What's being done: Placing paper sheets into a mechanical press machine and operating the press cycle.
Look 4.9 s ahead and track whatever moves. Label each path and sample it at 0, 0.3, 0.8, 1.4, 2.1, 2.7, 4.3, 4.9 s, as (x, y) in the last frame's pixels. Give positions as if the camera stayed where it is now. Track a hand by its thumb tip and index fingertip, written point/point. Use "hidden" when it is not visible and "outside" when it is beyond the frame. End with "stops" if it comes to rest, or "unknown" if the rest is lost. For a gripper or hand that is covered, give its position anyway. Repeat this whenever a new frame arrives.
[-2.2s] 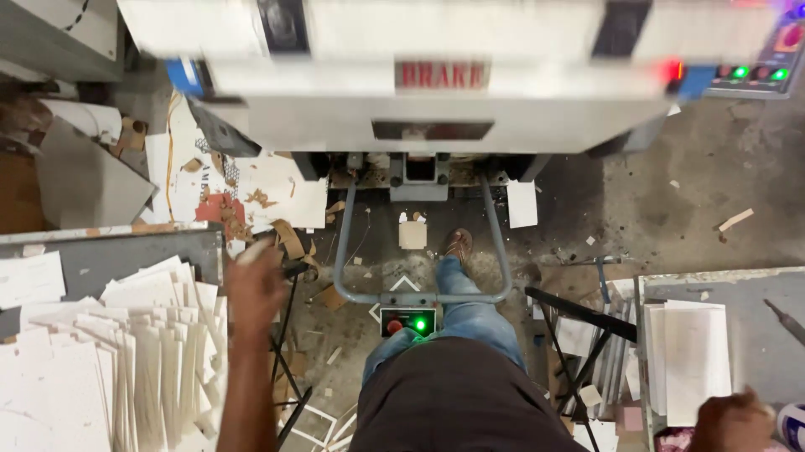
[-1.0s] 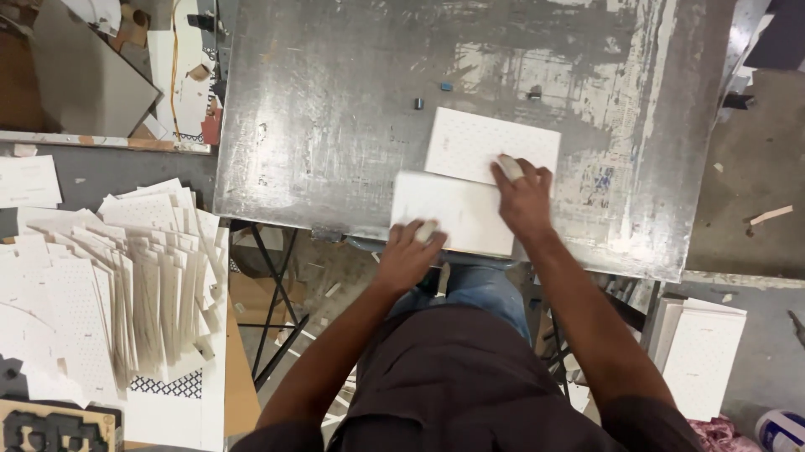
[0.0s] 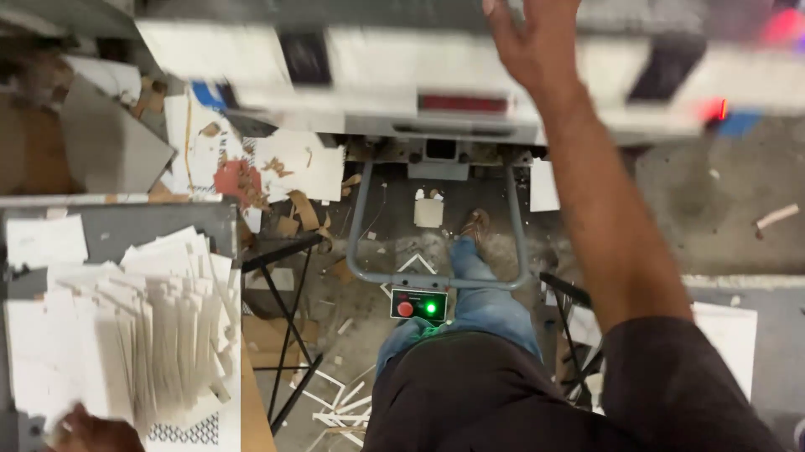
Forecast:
white patterned paper sheet: hidden hidden hidden hidden (458, 207) (384, 248) (20, 367) (72, 402)
white patterned paper sheet: (726, 352) (726, 352) (721, 366) (636, 286) (505, 164) (464, 158) hidden hidden
white patterned paper sheet: hidden hidden hidden (717, 364) (717, 364) (717, 364) (703, 363) (804, 372)
left hand: (73, 426)/(74, 411) (114, 404)/(105, 393) (212, 314)/(201, 304) (363, 236)/(370, 220) (462, 273)/(452, 227) (366, 276)/(384, 257) (62, 416)/(43, 411) (153, 312)/(127, 305)

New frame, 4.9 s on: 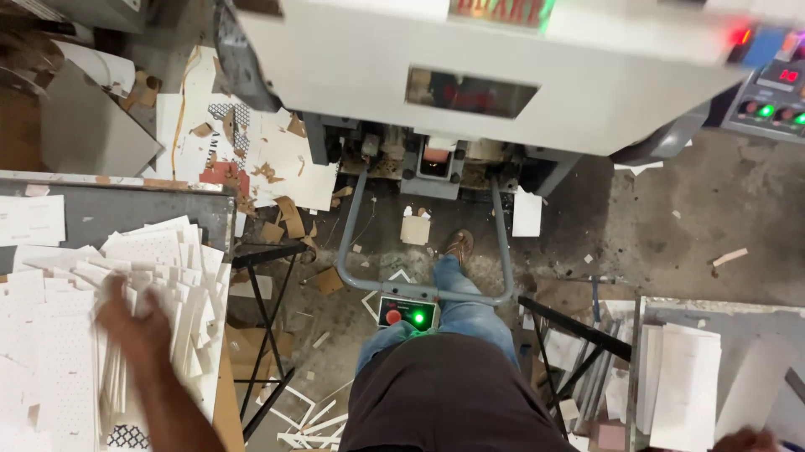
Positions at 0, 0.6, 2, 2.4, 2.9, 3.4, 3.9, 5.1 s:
white patterned paper sheet: hidden (476, 164) (186, 265) (79, 375) (93, 357) stops
white patterned paper sheet: (782, 389) (595, 162) (488, 135) hidden hidden hidden (503, 84) (392, 235)
white patterned paper sheet: (686, 387) (686, 387) (686, 387) (686, 387) (686, 387) (734, 377) outside (492, 139)
left hand: (150, 291)/(125, 280) (471, 215)/(461, 173) (148, 317)/(160, 303) (112, 401)/(102, 394) (139, 340)/(124, 334) (265, 256)/(263, 241) (466, 179)/(478, 154) (349, 266)/(372, 244)
right hand: (773, 420)/(772, 408) (620, 201)/(613, 188) (499, 168)/(493, 140) (564, 67)/(582, 34) (642, 382)/(700, 401) (693, 413)/(700, 402) (778, 339)/(783, 327) (493, 188)/(483, 170)

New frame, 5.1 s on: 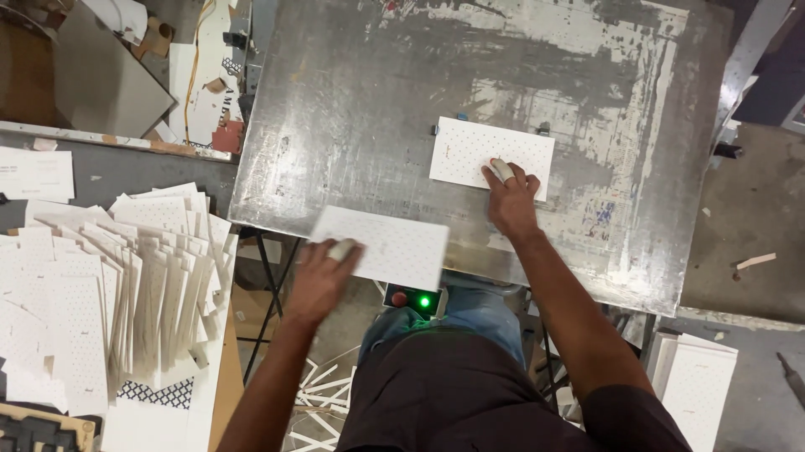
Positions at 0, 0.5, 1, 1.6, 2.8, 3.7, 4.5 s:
white patterned paper sheet: (377, 247) (44, 312) (43, 313) (69, 352) (69, 352) (69, 352) hidden
white patterned paper sheet: (492, 158) (502, 116) hidden hidden (489, 199) (224, 248) (48, 319)
white patterned paper sheet: (699, 395) (699, 395) (699, 395) (698, 397) (564, 167) (487, 168) hidden
left hand: (336, 266)/(361, 246) (48, 363)/(51, 354) (98, 344)/(76, 346) (214, 272)/(204, 257) (474, 255)/(463, 205) (190, 288)/(192, 265) (97, 347)/(75, 342)
right hand: (496, 189)/(486, 169) (488, 140)/(505, 101) (638, 279)/(680, 264) (672, 408)/(667, 417) (566, 203)/(557, 180) (469, 199)/(479, 165) (651, 324)/(712, 326)

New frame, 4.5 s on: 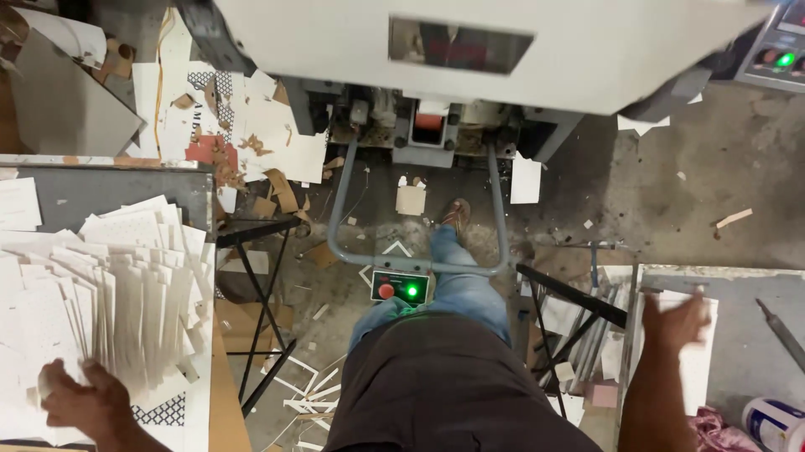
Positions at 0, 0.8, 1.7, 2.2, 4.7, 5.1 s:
white patterned paper sheet: (38, 345) (62, 357) (62, 357) (62, 357) hidden hidden
white patterned paper sheet: hidden hidden (475, 137) (430, 240) (38, 359) (38, 359)
white patterned paper sheet: (689, 354) (690, 377) (632, 126) (477, 131) hidden (471, 105)
white patterned paper sheet: hidden hidden (695, 342) (695, 342) (734, 361) (755, 227)
left hand: (91, 372)/(67, 369) (230, 271)/(223, 253) (468, 202)/(461, 157) (403, 269)/(416, 244) (337, 215)/(350, 198) (465, 166)/(469, 132)
right hand: (643, 294)/(700, 289) (654, 364)/(659, 371) (635, 175)/(633, 155) (475, 174)/(467, 156) (775, 387)/(771, 388) (753, 276)/(746, 267)

